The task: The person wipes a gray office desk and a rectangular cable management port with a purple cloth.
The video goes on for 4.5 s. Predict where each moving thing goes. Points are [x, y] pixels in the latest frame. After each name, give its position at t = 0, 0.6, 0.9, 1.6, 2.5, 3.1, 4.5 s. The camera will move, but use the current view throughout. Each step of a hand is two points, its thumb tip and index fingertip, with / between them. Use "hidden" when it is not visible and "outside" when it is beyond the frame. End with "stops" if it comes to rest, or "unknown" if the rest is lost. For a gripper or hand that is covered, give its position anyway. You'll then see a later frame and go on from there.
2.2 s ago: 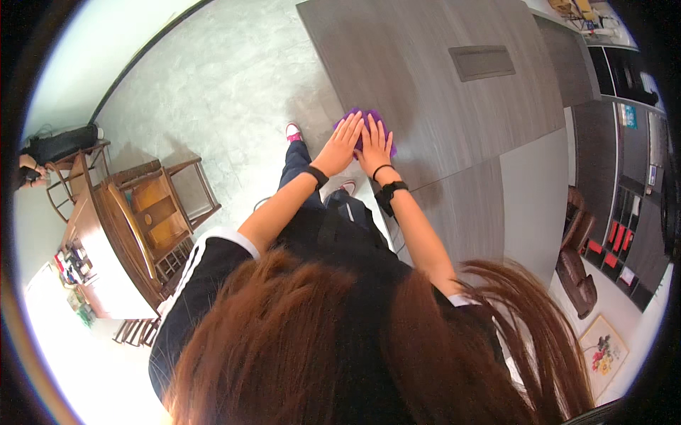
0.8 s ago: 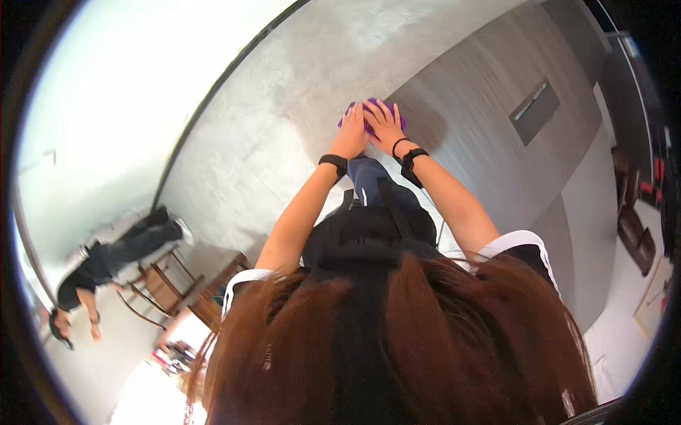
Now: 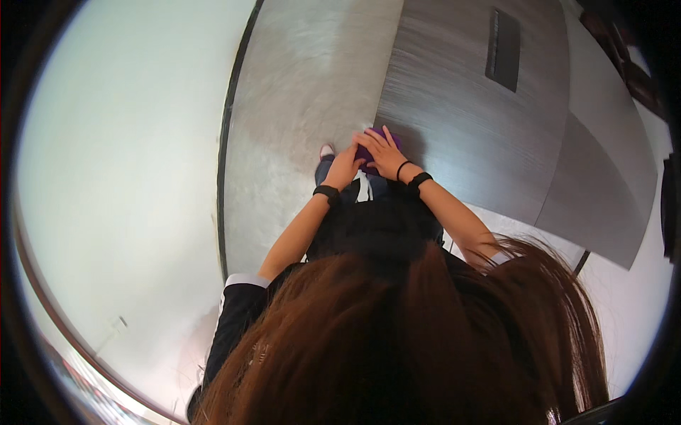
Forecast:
purple cloth: [377, 149] [371, 129] [378, 141] [376, 133] [362, 164] [360, 195] [355, 150]
left hand: [363, 162]/[360, 147] [356, 132]/[362, 109] [361, 151]/[368, 126] [350, 144]/[369, 119] [336, 175]/[353, 146] [345, 186]/[376, 179] [346, 140]/[375, 145]
right hand: [369, 166]/[356, 141] [360, 139]/[359, 106] [364, 153]/[378, 121] [367, 145]/[385, 117] [352, 170]/[368, 147] [355, 198]/[369, 184] [346, 138]/[376, 146]

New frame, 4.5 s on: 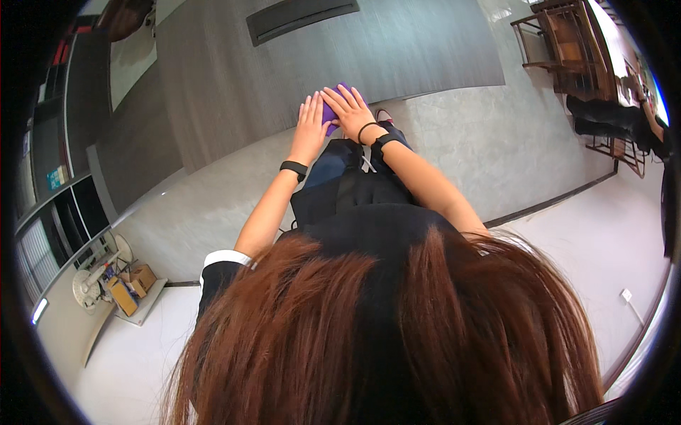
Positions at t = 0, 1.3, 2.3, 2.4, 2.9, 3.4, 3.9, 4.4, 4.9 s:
purple cloth: [336, 110] [329, 104] [213, 155] [200, 160] [160, 186] [145, 198] [134, 210] stops
left hand: [331, 122]/[321, 95] [336, 121]/[325, 87] [220, 171]/[195, 155] [210, 176]/[185, 159] [169, 196]/[148, 186] [153, 206]/[135, 202] [139, 222]/[127, 213] [140, 221]/[131, 209] [137, 216]/[131, 205]
right hand: [332, 123]/[323, 95] [333, 122]/[327, 88] [230, 170]/[203, 143] [218, 173]/[191, 148] [175, 195]/[151, 179] [158, 205]/[137, 196] [139, 212]/[128, 208] [144, 212]/[136, 202] [143, 212]/[134, 201]

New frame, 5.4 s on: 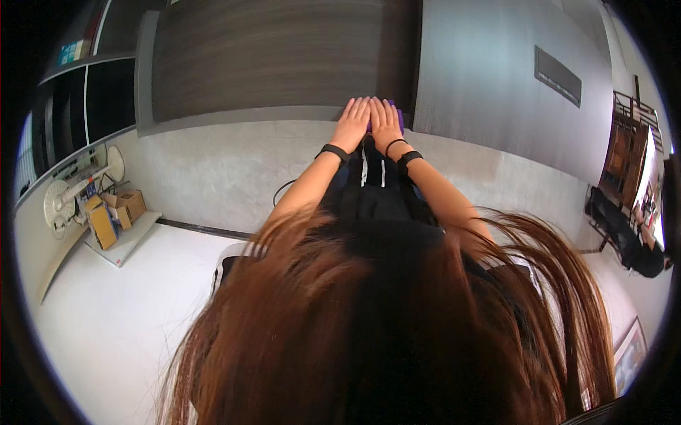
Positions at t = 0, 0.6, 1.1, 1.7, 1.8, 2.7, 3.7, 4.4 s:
purple cloth: [378, 117] [311, 112] [247, 111] [317, 111] [319, 111] [261, 111] [171, 129] [166, 103]
left hand: [363, 122]/[369, 101] [299, 121]/[298, 98] [239, 122]/[233, 100] [309, 114]/[312, 96] [311, 113]/[313, 95] [256, 122]/[254, 99] [164, 139]/[159, 122] [165, 110]/[163, 88]
right hand: [374, 127]/[373, 101] [315, 124]/[303, 97] [251, 120]/[238, 98] [316, 124]/[311, 96] [317, 122]/[312, 93] [265, 123]/[260, 96] [174, 142]/[161, 123] [168, 113]/[166, 89]

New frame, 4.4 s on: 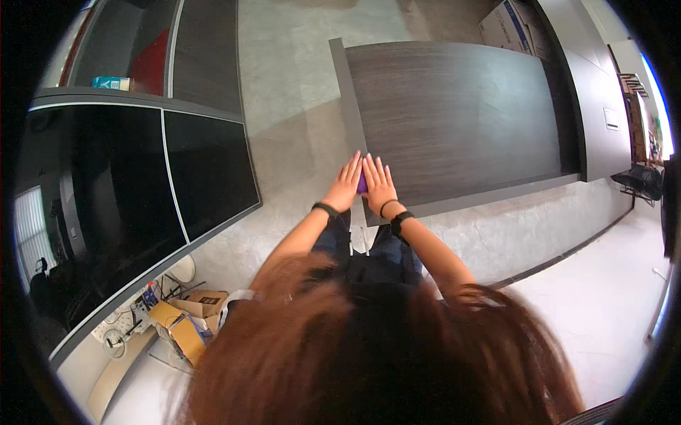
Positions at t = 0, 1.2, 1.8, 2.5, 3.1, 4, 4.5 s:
purple cloth: [365, 180] [353, 138] [339, 67] [334, 66] [346, 51] [389, 73] [384, 83]
right hand: [362, 193]/[365, 161] [348, 157]/[357, 132] [337, 79]/[349, 55] [328, 79]/[343, 58] [339, 57]/[356, 47] [373, 76]/[392, 83] [378, 84]/[393, 87]

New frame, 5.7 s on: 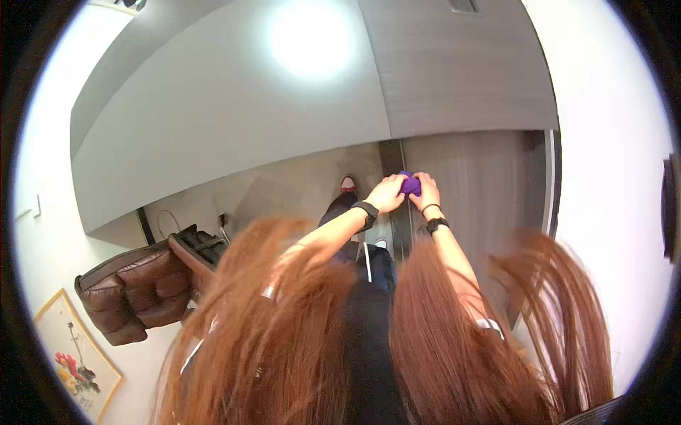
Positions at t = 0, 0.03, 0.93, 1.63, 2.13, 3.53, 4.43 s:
purple cloth: [411, 184] [412, 183] [352, 69] [344, 31] [351, 40] [355, 37] [359, 25]
left hand: [403, 196]/[404, 177] [405, 194]/[407, 177] [351, 95]/[349, 61] [343, 47]/[340, 21] [348, 55]/[347, 30] [353, 52]/[345, 25] [354, 41]/[348, 12]
right hand: [412, 196]/[415, 178] [412, 195]/[415, 177] [350, 86]/[344, 60] [338, 41]/[340, 19] [348, 53]/[346, 31] [353, 55]/[350, 26] [348, 38]/[352, 12]

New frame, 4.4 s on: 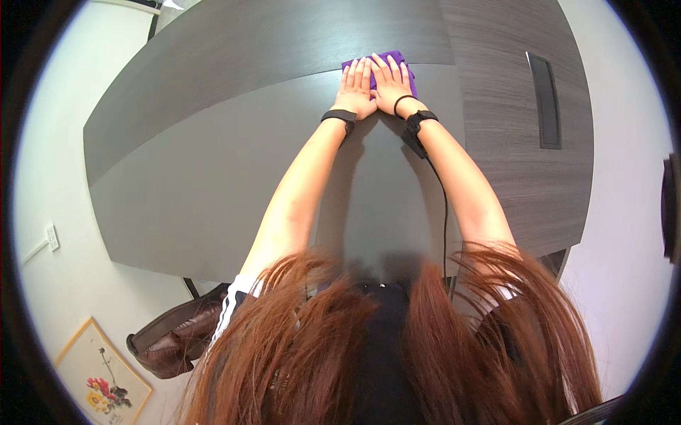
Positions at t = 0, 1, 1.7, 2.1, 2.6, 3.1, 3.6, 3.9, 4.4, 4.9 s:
purple cloth: [379, 75] [374, 86] [370, 80] [369, 69] [366, 59] [377, 67] [380, 76] [385, 96] [389, 146] [410, 94]
right hand: [369, 91]/[370, 61] [372, 105]/[367, 75] [364, 99]/[362, 68] [366, 91]/[362, 59] [360, 78]/[357, 44] [370, 85]/[368, 50] [371, 92]/[369, 58] [373, 112]/[376, 74] [381, 166]/[379, 123] [402, 129]/[397, 96]

